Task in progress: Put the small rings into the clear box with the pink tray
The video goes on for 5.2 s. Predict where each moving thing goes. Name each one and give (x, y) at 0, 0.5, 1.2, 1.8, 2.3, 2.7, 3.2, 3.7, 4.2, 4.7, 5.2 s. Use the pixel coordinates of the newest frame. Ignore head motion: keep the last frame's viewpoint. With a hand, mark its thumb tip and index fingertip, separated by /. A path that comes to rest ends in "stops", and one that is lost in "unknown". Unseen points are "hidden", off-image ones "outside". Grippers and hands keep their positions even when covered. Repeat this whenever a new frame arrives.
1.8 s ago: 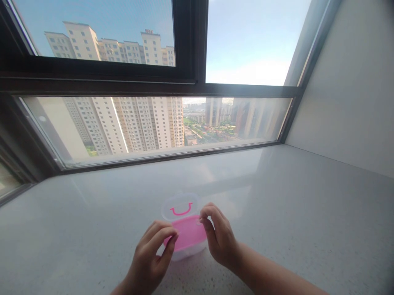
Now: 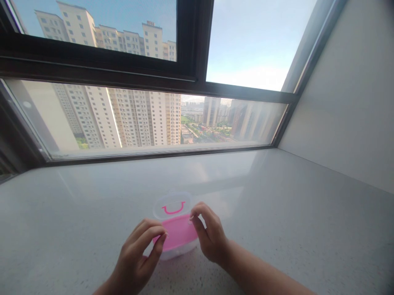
right hand: (196, 217)/(193, 222) (194, 218)/(191, 224) (193, 224)/(191, 228) (192, 226)/(191, 232) (193, 226)/(191, 230) stops

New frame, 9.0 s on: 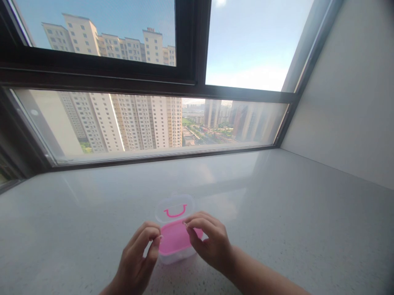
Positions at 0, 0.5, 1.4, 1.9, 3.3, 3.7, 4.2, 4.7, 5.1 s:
left hand: (157, 237)/(160, 246) (157, 235)/(161, 243) (158, 234)/(163, 235) (158, 234)/(164, 236) (161, 236)/(169, 232) (160, 237)/(169, 234) stops

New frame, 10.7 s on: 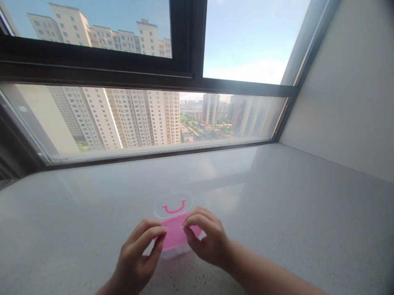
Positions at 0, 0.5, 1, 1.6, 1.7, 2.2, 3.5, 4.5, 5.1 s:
small translucent elastic ring: (175, 228) (175, 228) (176, 229) (176, 228) (176, 229) (177, 232) (176, 240) (175, 243) (193, 220)
left hand: (161, 234)/(168, 235) (162, 234)/(169, 234) (162, 236)/(171, 234) (162, 238)/(170, 235) (162, 237)/(171, 235) (163, 239)/(172, 238) (167, 248)/(176, 244) (167, 247)/(176, 246) (164, 238)/(170, 231)
right hand: (189, 229)/(185, 233) (188, 229)/(184, 234) (187, 230)/(182, 235) (189, 230)/(184, 233) (189, 230)/(184, 233) (188, 231)/(185, 235) (181, 245)/(178, 251) (181, 249)/(178, 254) (201, 217)/(201, 222)

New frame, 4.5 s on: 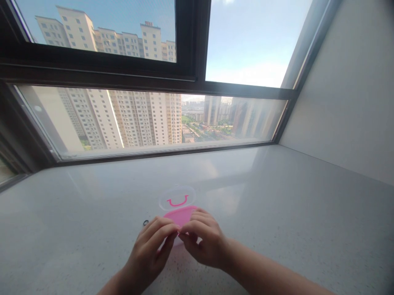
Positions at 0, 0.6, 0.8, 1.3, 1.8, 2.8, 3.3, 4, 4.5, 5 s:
small translucent elastic ring: (179, 230) (195, 212) (195, 213) (195, 216) (194, 219) (186, 232) (185, 233) (184, 224) (188, 233) (187, 232)
small black elastic ring: (146, 223) (146, 223) (146, 223) (146, 223) (145, 220) (184, 235) (186, 236) (189, 232) (188, 235) (187, 235)
left hand: (172, 235)/(180, 233) (169, 227)/(174, 221) (158, 214)/(161, 214) (150, 206)/(151, 211) (148, 220)/(148, 220) (181, 232)/(183, 238) (178, 237)/(185, 239) (174, 235)/(185, 227) (177, 240)/(187, 238) (179, 239)/(186, 236)
right hand: (185, 235)/(182, 239) (203, 210)/(203, 214) (202, 217)/(202, 219) (201, 222)/(202, 225) (200, 222)/(200, 224) (187, 238)/(187, 236) (189, 234)/(187, 237) (196, 232)/(192, 234) (196, 235)/(192, 238) (192, 235)/(192, 237)

